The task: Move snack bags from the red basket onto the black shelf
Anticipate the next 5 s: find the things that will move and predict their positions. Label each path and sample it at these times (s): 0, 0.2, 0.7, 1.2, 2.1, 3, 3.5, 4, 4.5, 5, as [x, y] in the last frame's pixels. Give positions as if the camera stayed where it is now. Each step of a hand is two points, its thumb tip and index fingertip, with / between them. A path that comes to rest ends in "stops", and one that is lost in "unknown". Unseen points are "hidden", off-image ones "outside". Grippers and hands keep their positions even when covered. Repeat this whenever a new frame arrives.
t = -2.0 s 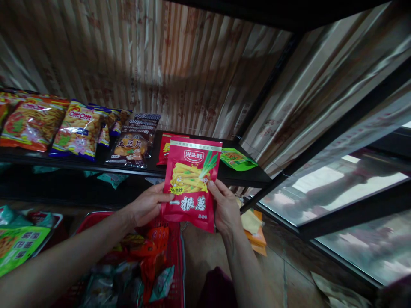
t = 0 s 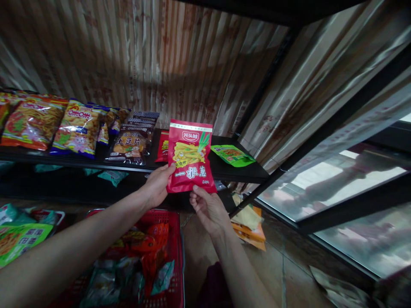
red snack bag with yellow sticks and green onion picture: [190, 157] [190, 159] [190, 159] [188, 158] [181, 161] [189, 163] [211, 172] [204, 188] [198, 195] [190, 180]
left hand: [177, 165]/[180, 164] [176, 165]/[180, 165] [175, 165]/[177, 163] [173, 163]/[177, 162] [169, 170]/[174, 166] [183, 179]/[188, 174] [203, 199]/[213, 187] [189, 163]/[190, 163] [195, 168]/[198, 167] [182, 154]/[185, 153]
right hand: [192, 185]/[195, 188] [191, 187]/[195, 190] [190, 187]/[192, 189] [193, 187]/[196, 188] [198, 187]/[200, 183] [193, 194]/[201, 171] [219, 194]/[210, 179] [219, 190]/[208, 184] [209, 195]/[199, 189] [205, 202]/[197, 189]

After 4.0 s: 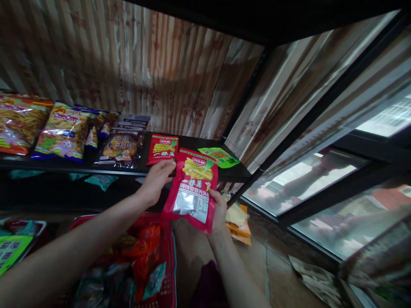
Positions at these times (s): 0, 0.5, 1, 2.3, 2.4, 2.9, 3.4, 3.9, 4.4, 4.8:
red snack bag with yellow sticks and green onion picture: [193, 188] [187, 195] [180, 181] [186, 172] [187, 172] [188, 166] [191, 165] [196, 164] stops
left hand: [179, 165]/[180, 165] [184, 170]/[187, 169] [172, 157]/[175, 156] [183, 174]/[183, 169] [182, 171]/[182, 167] [183, 163]/[183, 163] [184, 161]/[186, 161] [190, 160]/[191, 160] [194, 168]/[196, 165] [190, 168]/[194, 165]
right hand: [207, 190]/[196, 184] [197, 194]/[188, 190] [194, 201]/[187, 190] [198, 191]/[196, 183] [198, 192]/[196, 184] [198, 190]/[196, 184] [198, 189]/[197, 182] [202, 188]/[203, 182] [206, 185]/[207, 180] [208, 184]/[207, 179]

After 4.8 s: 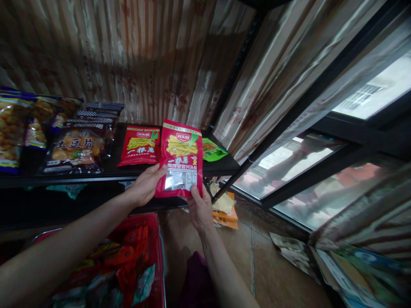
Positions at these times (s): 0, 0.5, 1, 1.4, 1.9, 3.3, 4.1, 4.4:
red snack bag with yellow sticks and green onion picture: [180, 160] [179, 155] [180, 155] [200, 159] [214, 164] [199, 162] stops
left hand: [170, 167]/[176, 162] [170, 163]/[175, 159] [179, 165]/[182, 157] [189, 171]/[195, 164] [184, 171]/[182, 163] [190, 182]/[189, 175] stops
right hand: [192, 185]/[192, 178] [192, 188]/[199, 177] [167, 205]/[188, 178] [190, 197]/[206, 180] [225, 196]/[219, 190] [211, 187]/[211, 182] [202, 189]/[207, 184] [201, 189]/[208, 184]

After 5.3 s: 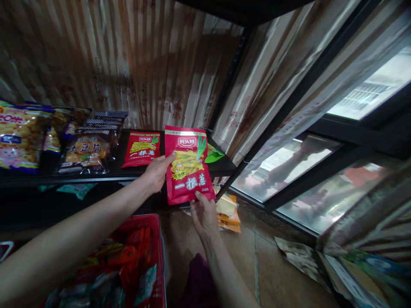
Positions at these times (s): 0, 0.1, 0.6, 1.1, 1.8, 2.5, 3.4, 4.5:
red snack bag with yellow sticks and green onion picture: [187, 165] [188, 166] [185, 165] [189, 165] [192, 163] [199, 161] [192, 170] [204, 172]
left hand: [177, 154]/[181, 155] [177, 155]/[180, 156] [177, 150]/[177, 154] [177, 151]/[182, 157] [177, 184]/[180, 184] [178, 180]/[182, 179] [186, 161]/[188, 160] [194, 151]/[194, 155]
right hand: [196, 191]/[201, 187] [198, 189]/[201, 185] [202, 188]/[199, 185] [204, 188]/[200, 185] [206, 187]/[202, 184] [211, 185]/[207, 182] [212, 188]/[208, 186] [220, 193]/[214, 190]

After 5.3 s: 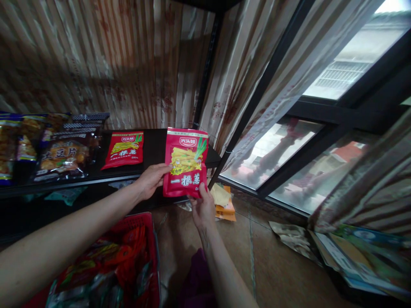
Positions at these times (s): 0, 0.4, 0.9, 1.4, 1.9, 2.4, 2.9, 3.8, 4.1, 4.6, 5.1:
red snack bag with yellow sticks and green onion picture: [186, 163] [186, 164] [186, 163] [189, 160] [187, 161] [188, 159] [185, 159] [180, 162] [175, 160] [173, 161] [165, 157]
left hand: [174, 166]/[176, 165] [175, 171]/[178, 168] [173, 172]/[177, 169] [176, 180]/[179, 176] [174, 177]/[177, 174] [175, 178]/[177, 176] [170, 177]/[172, 176] [163, 181]/[165, 184] [159, 179]/[159, 181] [159, 182]/[159, 183] [152, 179]/[152, 180]
right hand: [201, 182]/[198, 181] [201, 182]/[198, 181] [201, 182]/[199, 181] [202, 181]/[201, 179] [198, 182]/[199, 178] [193, 183]/[198, 178] [192, 181]/[195, 176] [192, 179]/[192, 175] [184, 180]/[187, 174] [183, 178]/[186, 173] [176, 176]/[179, 171]

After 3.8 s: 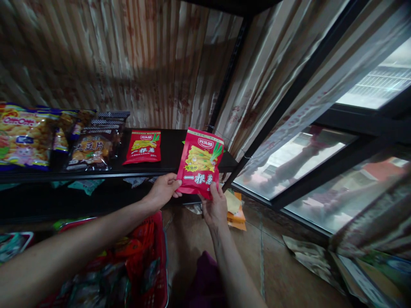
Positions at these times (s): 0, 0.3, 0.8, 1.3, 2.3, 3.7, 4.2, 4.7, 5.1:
red snack bag with yellow sticks and green onion picture: [200, 163] [195, 161] [193, 162] [186, 158] [187, 159] [156, 146] [157, 146] [157, 148] [147, 146]
left hand: [182, 181]/[184, 184] [178, 178]/[179, 180] [178, 182]/[178, 183] [172, 178]/[171, 179] [156, 163]/[153, 153] [138, 158]/[143, 157] [138, 155]/[141, 154] [131, 149]/[136, 151] [136, 151]/[139, 154]
right hand: [212, 181]/[211, 178] [204, 182]/[206, 176] [203, 180]/[205, 176] [196, 177]/[198, 173] [197, 177]/[199, 173] [167, 157]/[171, 156] [167, 159]/[171, 158] [167, 159]/[171, 159] [157, 156]/[161, 155]

